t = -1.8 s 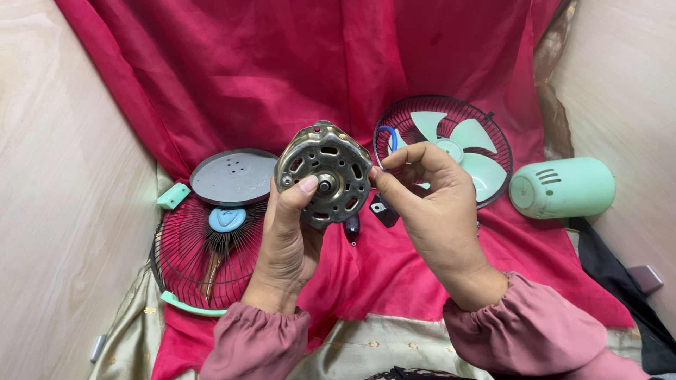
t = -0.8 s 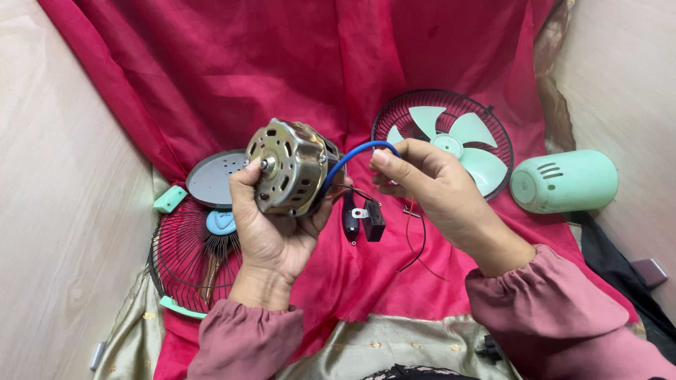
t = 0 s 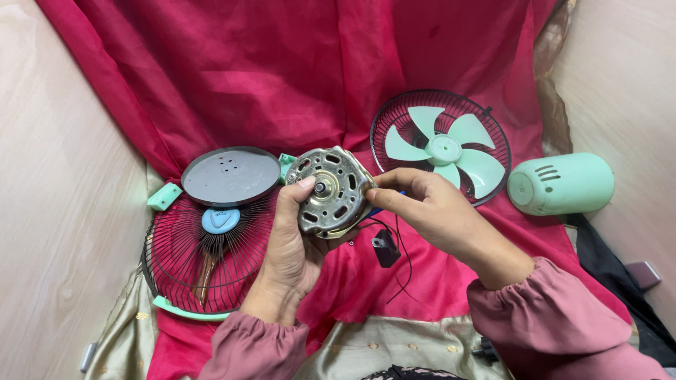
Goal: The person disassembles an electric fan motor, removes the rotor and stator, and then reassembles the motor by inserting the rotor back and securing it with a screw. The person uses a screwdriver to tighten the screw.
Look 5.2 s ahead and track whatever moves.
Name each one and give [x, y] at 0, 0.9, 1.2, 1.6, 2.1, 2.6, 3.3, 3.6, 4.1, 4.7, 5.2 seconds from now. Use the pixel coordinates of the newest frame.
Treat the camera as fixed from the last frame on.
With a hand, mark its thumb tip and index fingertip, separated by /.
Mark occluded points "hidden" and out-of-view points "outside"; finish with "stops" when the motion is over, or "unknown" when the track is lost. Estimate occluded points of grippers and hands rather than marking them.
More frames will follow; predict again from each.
metal fan motor with wires and black capacitor: [330, 192] [328, 181] [331, 186] [330, 198] [344, 229] [351, 256] [345, 249] [341, 243] [337, 236] stops
long metal screw: hidden hidden hidden [365, 197] [362, 212] hidden hidden hidden hidden hidden hidden
left hand: [303, 180]/[335, 175] [303, 170]/[334, 163] [295, 175]/[340, 174] [289, 184]/[342, 184] [318, 216]/[358, 218] [327, 253]/[367, 256] [333, 249]/[318, 232] [333, 246]/[330, 235] [326, 251]/[315, 219] [320, 240]/[318, 226] [318, 237]/[317, 220]
right hand: [374, 194]/[363, 190] [377, 183]/[363, 186] [396, 168]/[382, 187] [386, 198]/[373, 201] [369, 218]/[372, 226] [366, 242]/[371, 242] [359, 240]/[366, 238] [350, 229]/[358, 224] [342, 225]/[349, 220] [339, 223]/[341, 226] [333, 222]/[339, 218]

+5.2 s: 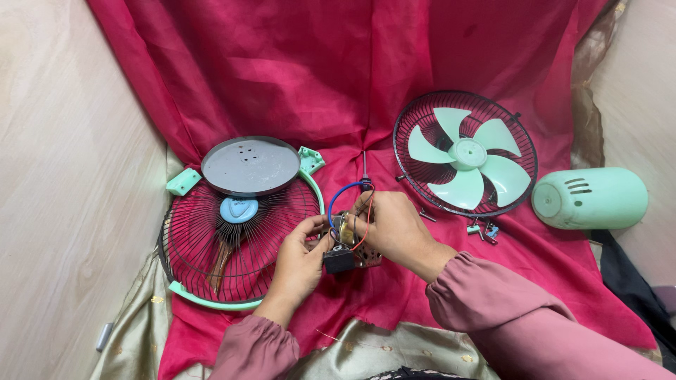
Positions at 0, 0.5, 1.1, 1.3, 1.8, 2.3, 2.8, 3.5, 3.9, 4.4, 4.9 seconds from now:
right hand: [351, 221]/[357, 217] [402, 190]/[402, 183] [426, 226]/[429, 214] [416, 230]/[418, 217] [426, 224]/[417, 209] [432, 224]/[430, 212] [403, 224]/[386, 210] [400, 189]/[402, 180] [343, 193]/[344, 185] [348, 218]/[345, 212] [345, 219]/[348, 216]

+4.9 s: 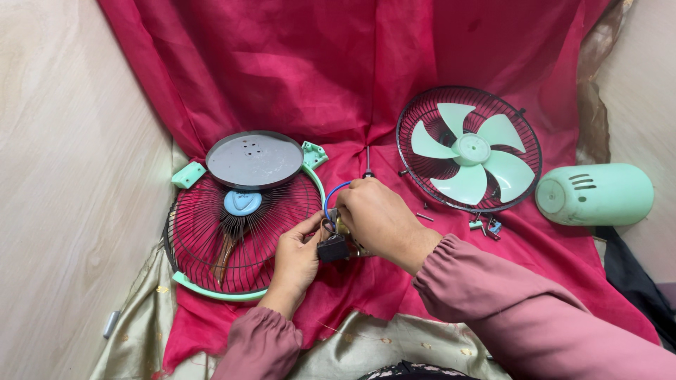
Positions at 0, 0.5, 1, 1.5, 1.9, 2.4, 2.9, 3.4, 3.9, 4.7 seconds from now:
right hand: [344, 214]/[348, 211] [346, 212]/[351, 212] [350, 217]/[354, 210] [346, 208]/[352, 206] [346, 209]/[355, 207] [346, 209]/[356, 206] [344, 205]/[351, 205] [347, 215]/[351, 209] [345, 208]/[349, 206] [346, 204]/[346, 197]

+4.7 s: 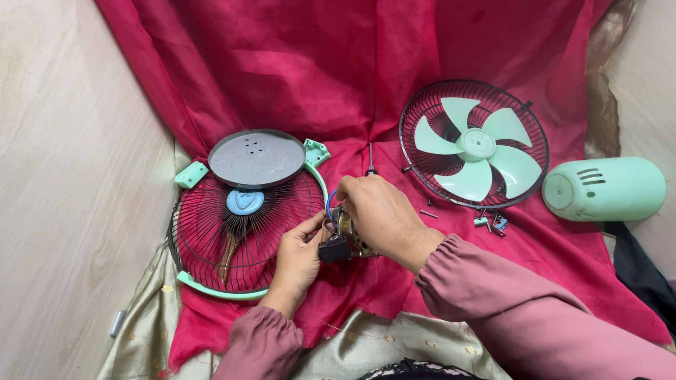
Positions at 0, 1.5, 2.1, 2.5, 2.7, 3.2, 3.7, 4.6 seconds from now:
right hand: [346, 202]/[346, 194] [341, 207]/[353, 202] [337, 205]/[355, 205] [347, 207]/[354, 202] [346, 206]/[352, 195] [346, 204]/[354, 202] stops

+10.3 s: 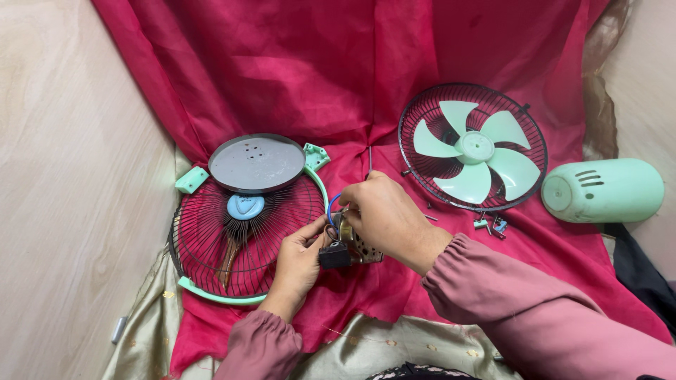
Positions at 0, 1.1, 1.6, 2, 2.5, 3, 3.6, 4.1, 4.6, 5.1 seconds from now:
metal fan motor with wires and black capacitor: [355, 237] [363, 233] [366, 235] stops
left hand: [331, 231]/[332, 213] [338, 225]/[342, 213] [339, 219]/[348, 215] [341, 218]/[349, 215] [342, 217]/[351, 216] [347, 222]/[353, 216] [345, 216]/[350, 216] [348, 220]/[354, 220] stops
right hand: [351, 216]/[344, 203] [361, 206]/[361, 189] [358, 205]/[357, 197] [359, 196]/[367, 205] [357, 196]/[366, 208] [358, 209]/[362, 213] [364, 208]/[369, 208] [370, 200]/[362, 202] [376, 210]/[360, 208] [377, 207]/[364, 203]

